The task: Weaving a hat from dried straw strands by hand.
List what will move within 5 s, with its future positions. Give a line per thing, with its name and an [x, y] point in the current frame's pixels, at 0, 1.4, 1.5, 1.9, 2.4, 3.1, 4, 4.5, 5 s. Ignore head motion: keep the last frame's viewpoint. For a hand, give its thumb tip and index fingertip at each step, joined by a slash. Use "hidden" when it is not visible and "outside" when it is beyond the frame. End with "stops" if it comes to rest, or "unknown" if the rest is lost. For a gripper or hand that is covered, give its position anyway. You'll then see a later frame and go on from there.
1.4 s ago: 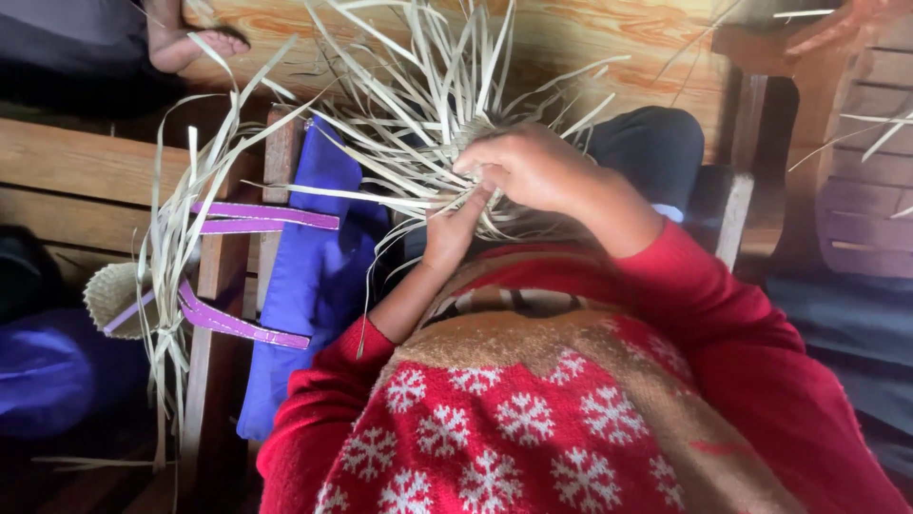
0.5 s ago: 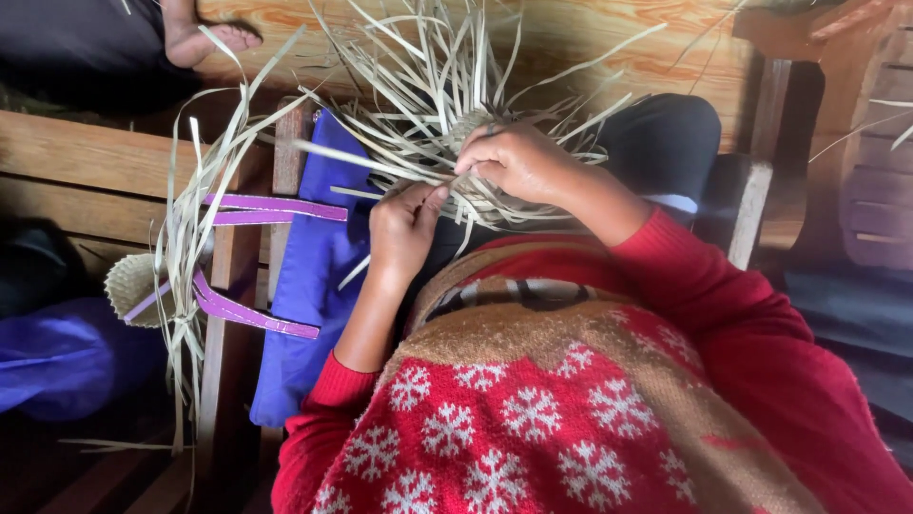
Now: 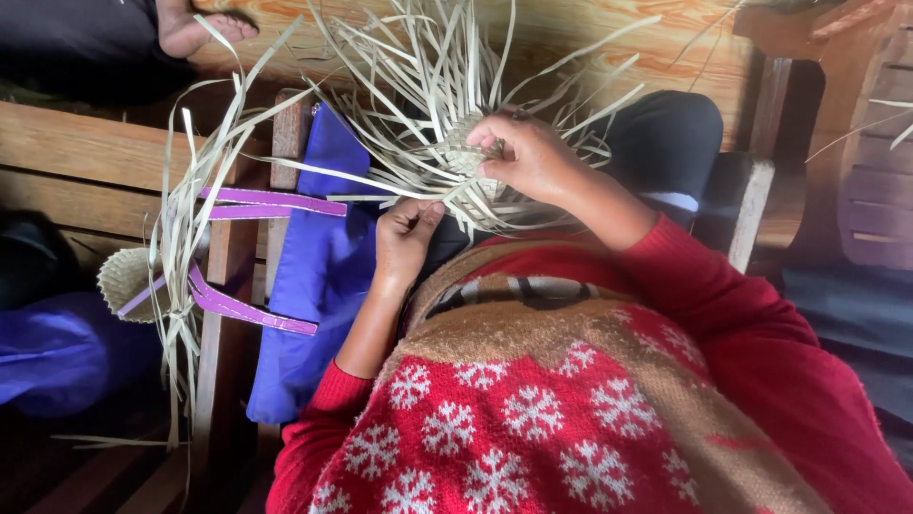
partly woven straw hat with long loose strands: [465, 143] [471, 135] [473, 123] [479, 126] [486, 127] [499, 131] [498, 134] [490, 128] [493, 128]
left hand: [441, 205]/[442, 208] [473, 184]/[476, 184] [476, 179]/[482, 181] [490, 181]/[491, 176] [480, 181]/[485, 192] [485, 178]/[496, 177] [483, 176]/[489, 185] [489, 176]/[487, 172] [496, 180]/[491, 178]
right hand: [482, 170]/[472, 145] [501, 162]/[512, 120] [502, 152]/[510, 115] [492, 164]/[509, 112] [503, 165]/[514, 123] [502, 193]/[504, 187] [507, 199]/[512, 201] [477, 168]/[473, 175] [468, 177]/[469, 174]

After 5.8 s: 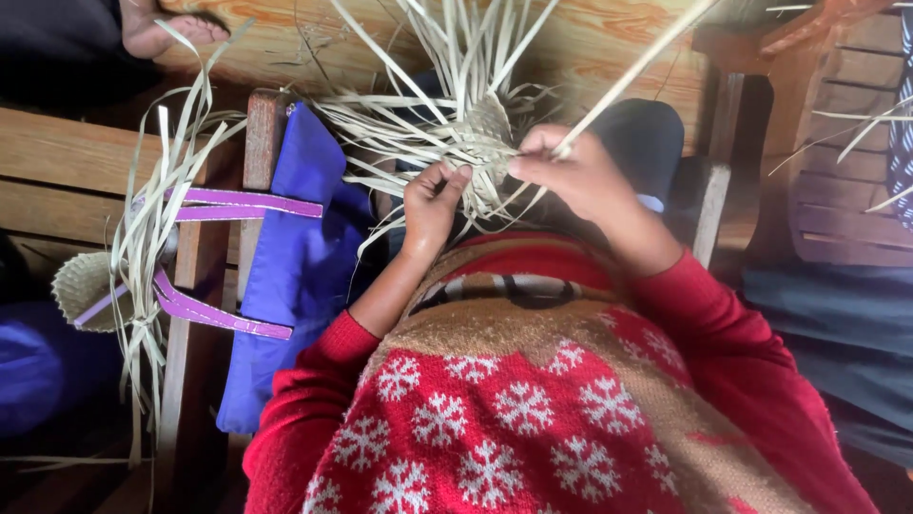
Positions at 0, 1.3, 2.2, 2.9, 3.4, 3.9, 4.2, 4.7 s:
partly woven straw hat with long loose strands: [482, 134] [470, 137] [463, 141] [443, 127] [448, 129] [452, 131] [450, 139] [451, 141]
left hand: [468, 172]/[462, 188] [460, 180]/[452, 178] [459, 181]/[449, 191] [445, 170]/[443, 167] [454, 177]/[450, 173] [456, 175]/[451, 168] [462, 181]/[453, 173] [465, 189]/[458, 179]
right hand: [505, 178]/[511, 166] [476, 208]/[478, 193] [474, 193]/[494, 186] [477, 173]/[485, 173] [494, 182]/[492, 171] [474, 196]/[471, 190] [455, 180]/[448, 183] [447, 169]/[459, 159]

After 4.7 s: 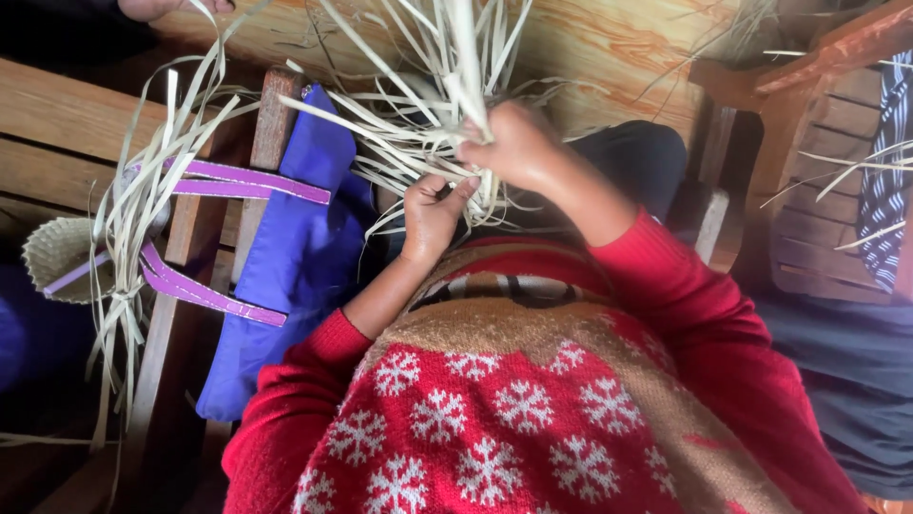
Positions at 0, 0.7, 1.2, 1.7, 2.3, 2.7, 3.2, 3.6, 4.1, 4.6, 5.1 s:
partly woven straw hat with long loose strands: [465, 137] [477, 139] [475, 141] [478, 142] [477, 141] [476, 143] [473, 144] [470, 149] [480, 138] [477, 124] [487, 110]
left hand: [471, 187]/[464, 176] [471, 170]/[470, 170] [469, 171]/[470, 168] [468, 172]/[469, 166] [473, 181]/[473, 177] [479, 180]/[475, 181] [475, 174]/[458, 198] [471, 176]/[464, 171] [479, 161]/[470, 148] [487, 142]/[474, 133] [482, 131]/[473, 127]
right hand: [462, 164]/[474, 156] [479, 229]/[486, 223] [511, 186]/[525, 188] [497, 205]/[497, 199] [481, 168]/[488, 170] [470, 172]/[478, 180] [681, 61]/[538, 113] [491, 212]/[498, 233] [516, 154]/[515, 144] [489, 141]/[479, 125] [480, 119]/[481, 111]

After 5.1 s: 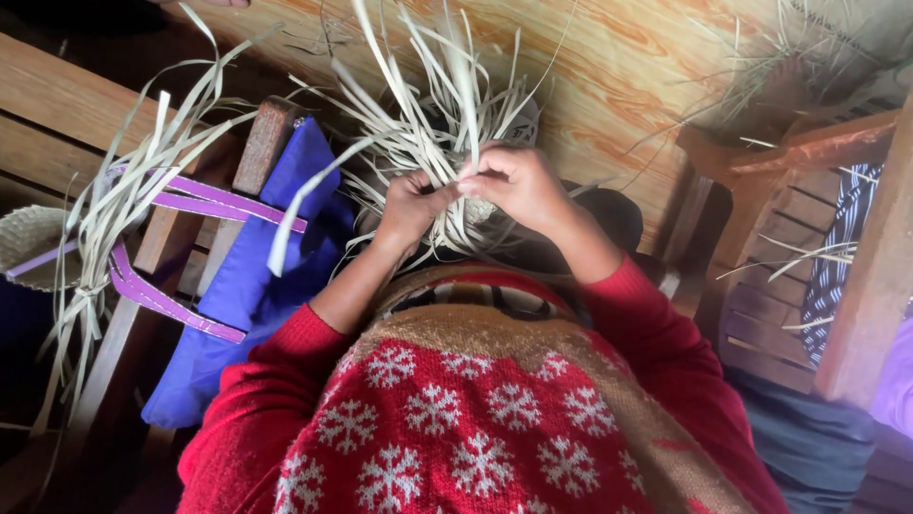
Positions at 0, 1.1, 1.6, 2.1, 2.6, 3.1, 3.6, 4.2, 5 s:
partly woven straw hat with long loose strands: [468, 174] [454, 167] [445, 123] [449, 150] [453, 164] [461, 166] stops
left hand: [462, 189]/[455, 182] [408, 190]/[410, 193] [435, 188]/[440, 182] [447, 195]/[447, 200] [449, 200]/[449, 198] [454, 211]/[452, 211] [449, 202]/[451, 199] [451, 196]/[451, 196] [457, 213]/[462, 218]
right hand: [458, 186]/[460, 179] [474, 192]/[491, 146] [475, 176]/[475, 111] [445, 189]/[445, 184] [449, 196]/[455, 193] [444, 188]/[444, 181] [451, 239]/[441, 239] [459, 190]/[451, 176] [446, 198]/[451, 204]

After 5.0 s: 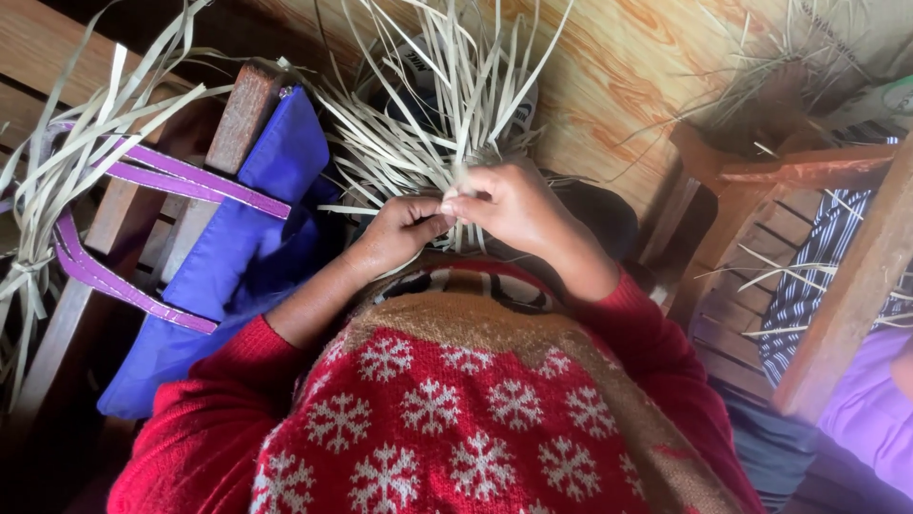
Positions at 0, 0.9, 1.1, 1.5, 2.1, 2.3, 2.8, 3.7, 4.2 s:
left hand: [457, 220]/[462, 225] [457, 212]/[462, 209] [458, 212]/[466, 209] [460, 213]/[472, 211] [455, 218]/[459, 215] [459, 218]/[460, 220] [465, 205]/[456, 220] [459, 203]/[444, 219] [459, 214]/[462, 214]
right hand: [449, 207]/[454, 214] [462, 246]/[458, 245] [462, 243]/[457, 241] [472, 205]/[466, 208] [473, 190]/[479, 180] [458, 193]/[462, 184] [458, 267]/[460, 264] [462, 233]/[475, 229] [463, 192]/[466, 206]

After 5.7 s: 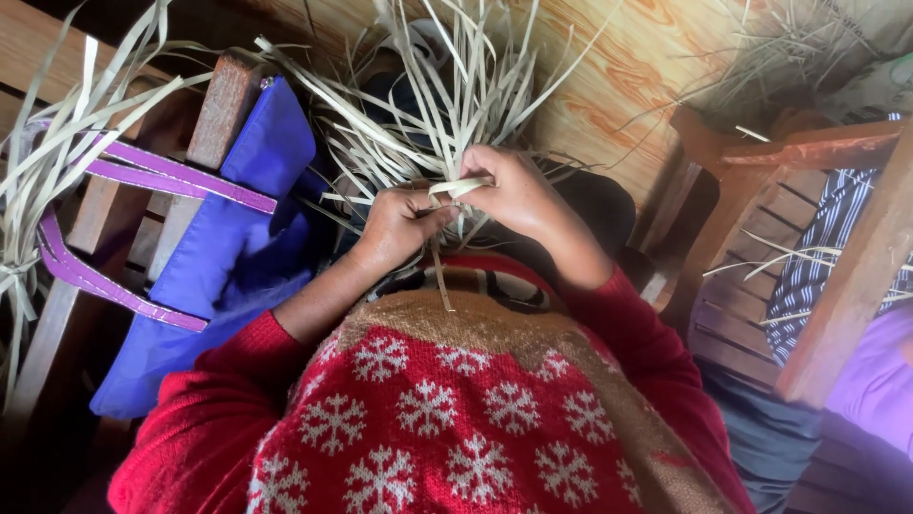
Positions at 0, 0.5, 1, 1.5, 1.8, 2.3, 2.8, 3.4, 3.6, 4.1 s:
partly woven straw hat with long loose strands: [464, 173] [454, 176] [453, 180] [460, 179] [458, 178] [453, 142] [452, 156] [456, 156] [460, 158] [455, 166]
left hand: [457, 217]/[455, 213] [435, 217]/[441, 208] [423, 206]/[427, 198] [462, 212]/[460, 216] [443, 202]/[440, 203] [452, 148]/[447, 137] [448, 189]/[448, 177] [432, 181]/[438, 173] [440, 189]/[443, 175] [445, 198]/[443, 191]
right hand: [458, 198]/[460, 186] [447, 220]/[452, 214] [446, 216]/[454, 211] [447, 190]/[447, 174] [491, 175]/[493, 170] [487, 167]/[485, 160] [448, 167]/[444, 143] [449, 218]/[463, 221] [436, 235]/[455, 231] [444, 188]/[456, 183]

